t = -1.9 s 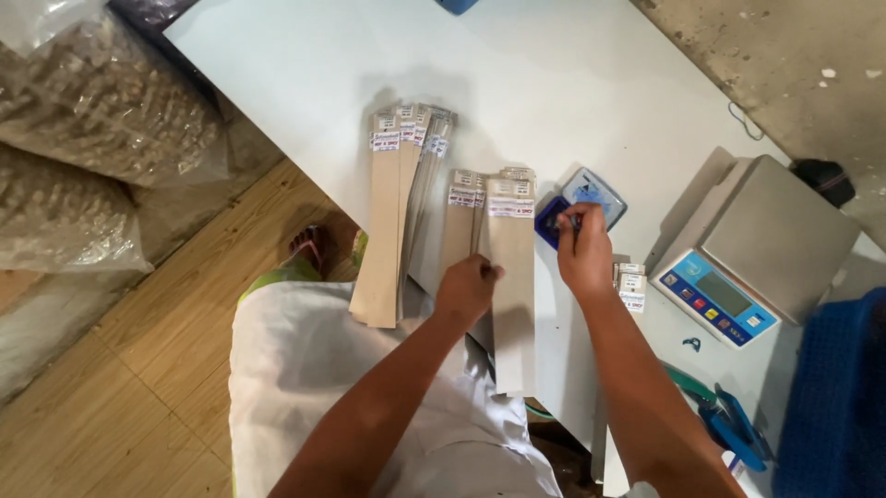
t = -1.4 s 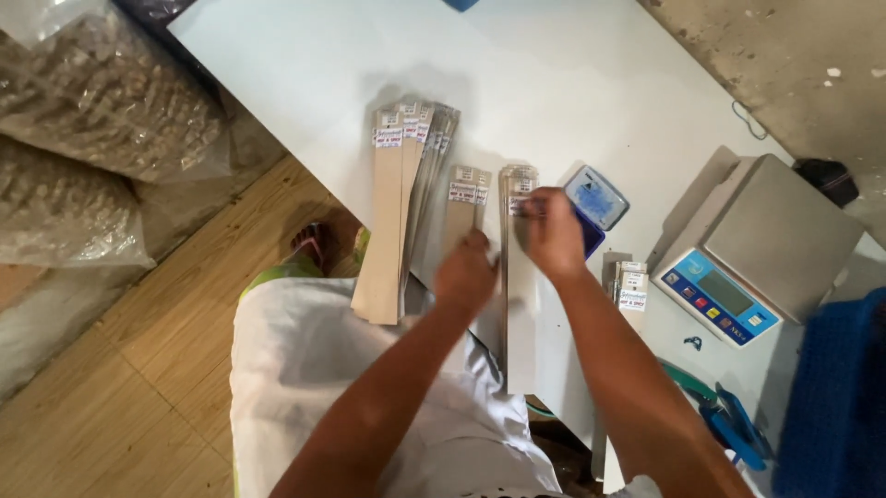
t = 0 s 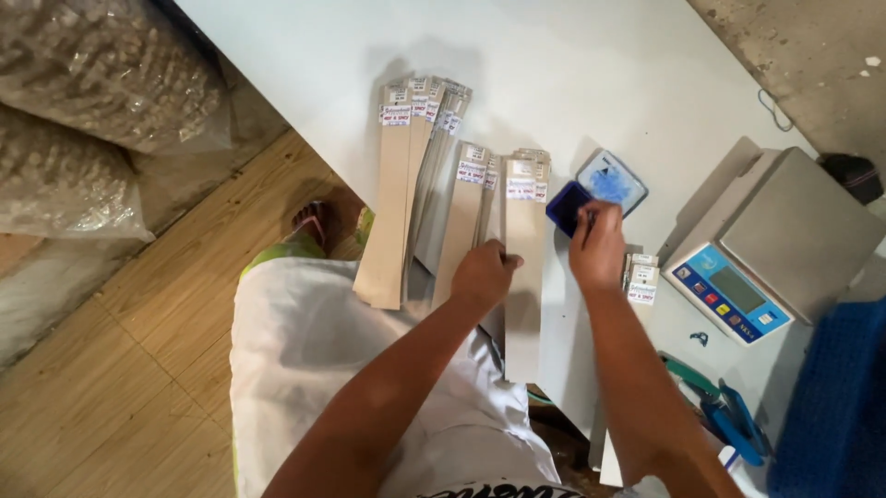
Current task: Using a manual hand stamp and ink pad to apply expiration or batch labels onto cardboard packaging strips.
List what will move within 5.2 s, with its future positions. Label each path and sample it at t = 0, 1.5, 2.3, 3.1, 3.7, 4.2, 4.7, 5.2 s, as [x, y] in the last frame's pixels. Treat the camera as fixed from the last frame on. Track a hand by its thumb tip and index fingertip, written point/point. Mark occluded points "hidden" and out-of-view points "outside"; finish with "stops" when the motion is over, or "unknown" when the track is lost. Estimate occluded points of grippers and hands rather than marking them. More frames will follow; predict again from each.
small dark hand stamp: [587, 219] [527, 200] [555, 194] [582, 216] [562, 194] [586, 212] [529, 198] [585, 214]
labeled cardboard strip: hidden [468, 246] [456, 230] hidden hidden hidden hidden hidden
labeled cardboard strip: hidden [527, 273] [494, 260] [456, 238] hidden hidden hidden hidden
labeled cardboard strip: hidden hidden [528, 268] [522, 270] [452, 231] hidden hidden hidden
labeled cardboard strip: hidden hidden hidden hidden [526, 271] [521, 270] [454, 254] [450, 246]
left hand: [517, 257]/[502, 258] [455, 232]/[451, 228] [482, 246]/[482, 248] [516, 263]/[502, 265] [488, 240]/[477, 233] [506, 255]/[500, 261] [447, 241]/[441, 213] [519, 264]/[503, 268]
right hand: [582, 207]/[590, 205] [531, 192]/[535, 189] [558, 194]/[564, 189] [583, 210]/[588, 210] [564, 194]/[566, 187] [579, 202]/[584, 201] [540, 193]/[543, 187] [582, 205]/[587, 204]

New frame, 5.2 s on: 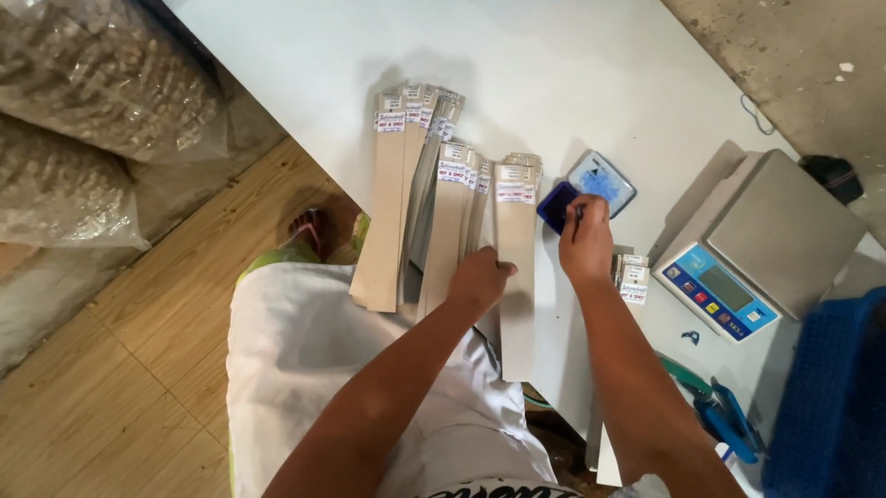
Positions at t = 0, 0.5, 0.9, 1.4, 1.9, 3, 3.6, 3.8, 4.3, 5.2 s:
small dark hand stamp: [576, 216] [514, 208] [589, 204] [554, 194] [587, 193] [587, 192] [547, 192] [516, 203] [580, 222] [587, 191]
labeled cardboard strip: [516, 273] [444, 256] [442, 248] hidden hidden hidden hidden hidden hidden hidden
labeled cardboard strip: hidden [518, 272] [518, 272] [482, 260] [447, 246] hidden hidden hidden hidden hidden
labeled cardboard strip: hidden hidden hidden hidden hidden [521, 269] [473, 260] [444, 254] [445, 243] hidden
labeled cardboard strip: hidden hidden hidden hidden hidden hidden [518, 268] [518, 268] [517, 269] [441, 242]
left hand: [513, 266]/[497, 271] [434, 233]/[432, 232] [523, 269]/[498, 264] [477, 244]/[471, 252] [526, 266]/[496, 265] [513, 254]/[495, 253] [463, 239]/[460, 245] [437, 234]/[430, 229] [514, 265]/[497, 268] [514, 262]/[494, 262]
right hand: [573, 208]/[578, 207] [513, 206]/[516, 208] [583, 200]/[587, 198] [554, 193]/[559, 188] [583, 190]/[588, 187] [585, 187]/[589, 186] [547, 190]/[552, 186] [518, 200]/[519, 202] [580, 210]/[583, 209] [587, 188]/[593, 184]

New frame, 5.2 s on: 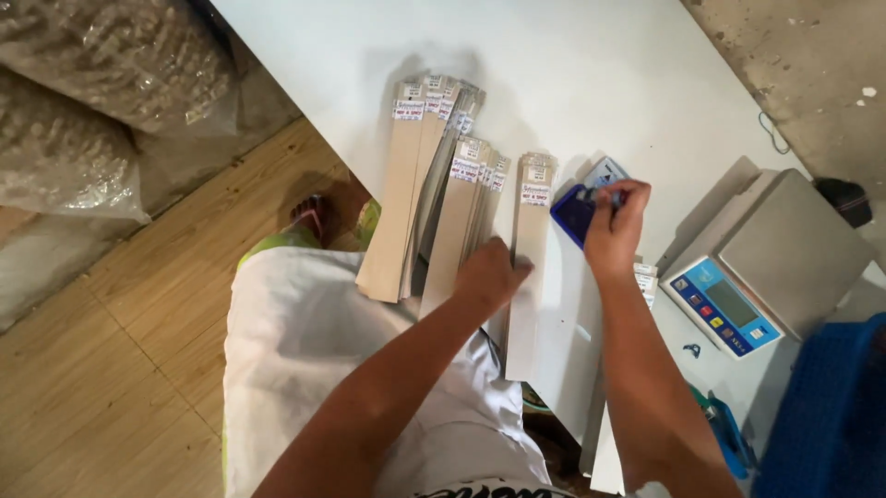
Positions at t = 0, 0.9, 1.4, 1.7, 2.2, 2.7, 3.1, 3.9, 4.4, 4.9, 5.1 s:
small dark hand stamp: [604, 196] [529, 205] [591, 232] [581, 203] [587, 193] [589, 211] [527, 203] [577, 204] [559, 194] [595, 217] [562, 191]
labeled cardboard strip: [527, 270] [452, 245] [451, 235] [451, 235] hidden hidden hidden hidden hidden hidden hidden
labeled cardboard strip: hidden [524, 269] [528, 269] [508, 263] [451, 227] [451, 227] hidden hidden hidden hidden hidden
labeled cardboard strip: hidden hidden hidden [531, 269] [531, 269] [517, 267] [455, 251] [453, 234] hidden hidden hidden
labeled cardboard strip: hidden hidden hidden hidden hidden hidden [523, 272] [507, 259] [449, 234] [449, 234] hidden
labeled cardboard strip: hidden hidden hidden hidden hidden hidden hidden [529, 266] [529, 266] [518, 265] [489, 247]
left hand: [525, 263]/[503, 261] [446, 223]/[441, 212] [526, 270]/[506, 270] [500, 256]/[495, 259] [477, 247]/[472, 229] [505, 256]/[497, 262] [453, 236]/[448, 220] [500, 245]/[493, 252] [514, 252]/[495, 246] [507, 250]/[500, 256] [480, 237]/[480, 239]
right hand: [603, 193]/[610, 190] [540, 209]/[539, 207] [588, 221]/[592, 220] [580, 197]/[583, 194] [584, 189]/[588, 189] [587, 207]/[591, 205] [531, 203]/[533, 206] [579, 201]/[582, 198] [564, 192]/[567, 187] [587, 208]/[589, 207] [562, 192]/[565, 187]

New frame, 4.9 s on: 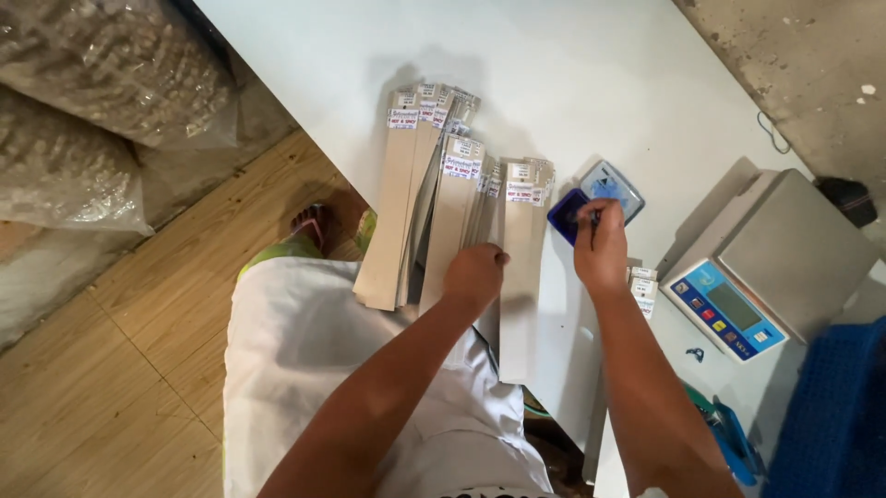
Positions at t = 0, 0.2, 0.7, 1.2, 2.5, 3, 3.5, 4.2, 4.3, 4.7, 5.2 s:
small dark hand stamp: [592, 221] [558, 196] [595, 198] [582, 204] [533, 203] [588, 232] [532, 205] [596, 220] [597, 211] [557, 195] [589, 199]
labeled cardboard strip: [516, 271] [486, 253] [445, 235] [445, 235] hidden hidden hidden hidden hidden hidden hidden
labeled cardboard strip: hidden hidden hidden [534, 265] [448, 248] [435, 244] hidden hidden hidden hidden hidden
labeled cardboard strip: hidden hidden hidden hidden [527, 268] [525, 270] [447, 250] [440, 238] [440, 238] [440, 238] hidden
labeled cardboard strip: hidden hidden hidden hidden hidden hidden [525, 274] [522, 270] [522, 271] [489, 254] [442, 245]
left hand: [504, 256]/[498, 262] [477, 244]/[477, 245] [514, 257]/[499, 252] [499, 248]/[495, 250] [437, 226]/[430, 218] [522, 267]/[506, 263] [439, 225]/[433, 222] [515, 263]/[503, 264] [513, 262]/[503, 267] [482, 246]/[478, 255] [526, 272]/[506, 265]
right hand: [585, 213]/[586, 212] [559, 197]/[561, 192] [590, 195]/[593, 193] [583, 203]/[583, 201] [536, 210]/[536, 208] [593, 225]/[592, 222] [542, 202]/[541, 200] [595, 215]/[595, 214] [594, 208]/[597, 204] [561, 193]/[564, 186] [589, 195]/[593, 189]

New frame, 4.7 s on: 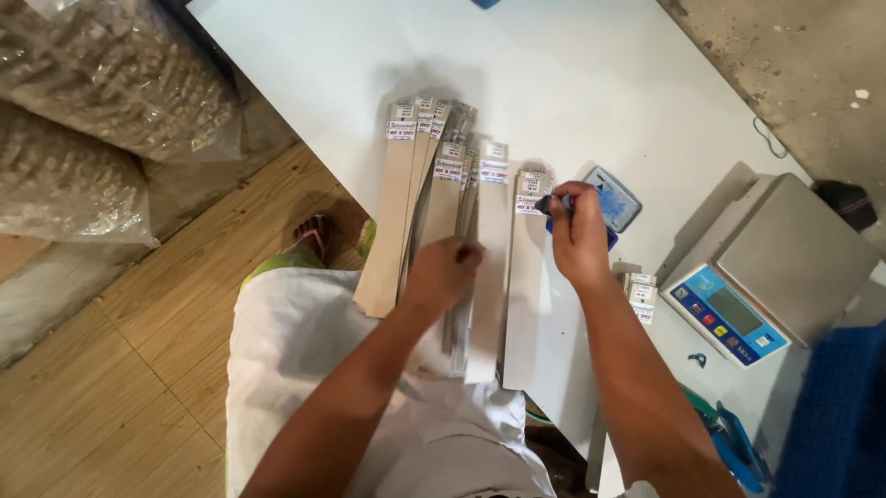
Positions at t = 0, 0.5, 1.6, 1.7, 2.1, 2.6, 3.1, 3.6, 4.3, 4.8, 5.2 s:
small dark hand stamp: [554, 203] [587, 206] [592, 226] [588, 238] [581, 222] [540, 203] [592, 239] [592, 236] [594, 231] [595, 227] [543, 198]
labeled cardboard strip: [487, 263] [441, 255] hidden hidden hidden hidden hidden hidden hidden hidden hidden
labeled cardboard strip: hidden hidden [530, 276] [535, 274] [511, 269] [443, 257] [443, 257] [443, 257] [443, 257] hidden hidden
labeled cardboard strip: hidden hidden hidden hidden [536, 274] [536, 274] [531, 277] [527, 284] [582, 298] [483, 264] [448, 257]
left hand: [481, 255]/[477, 263] [525, 279]/[505, 273] [536, 287]/[513, 271] [539, 293]/[517, 271] [496, 259]/[493, 265] [521, 276]/[496, 259] [534, 288]/[512, 274] [528, 272]/[517, 272] [561, 319]/[554, 316] [473, 264]/[468, 259] [459, 264]/[453, 249]
right hand: [558, 201]/[561, 195] [586, 203]/[590, 197] [591, 221]/[593, 218] [588, 233]/[587, 231] [580, 221]/[581, 218] [547, 203]/[548, 201] [590, 233]/[590, 231] [589, 231]/[591, 229] [598, 238]/[593, 231] [589, 228]/[590, 226] [542, 200]/[548, 194]

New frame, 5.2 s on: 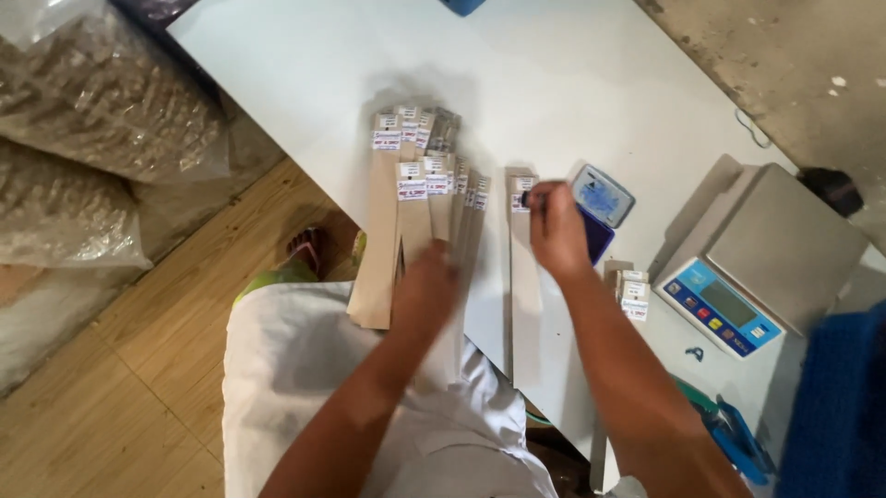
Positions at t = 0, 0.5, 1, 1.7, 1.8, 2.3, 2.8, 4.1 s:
small dark hand stamp: [532, 199] [584, 224] [520, 209] [573, 226] [560, 212] [548, 198] [577, 227] [590, 222]
labeled cardboard strip: [525, 277] [520, 277] [433, 265] [418, 262] [418, 262] hidden hidden hidden
labeled cardboard strip: hidden hidden [522, 282] [509, 278] [496, 264] [418, 256] [418, 256] hidden
labeled cardboard strip: hidden hidden hidden hidden [519, 277] [519, 277] [507, 275] [425, 259]
left hand: [451, 270]/[445, 254] [519, 281]/[499, 275] [419, 257]/[406, 251] [499, 277]/[492, 282] [483, 271]/[481, 277] [486, 271]/[469, 258] [507, 267]/[492, 275] [513, 280]/[496, 278]
right hand: [532, 202]/[537, 196] [585, 217]/[586, 214] [531, 211]/[530, 204] [571, 222]/[572, 217] [563, 211]/[562, 207] [551, 200]/[551, 193] [573, 224]/[573, 221] [589, 222]/[589, 220]

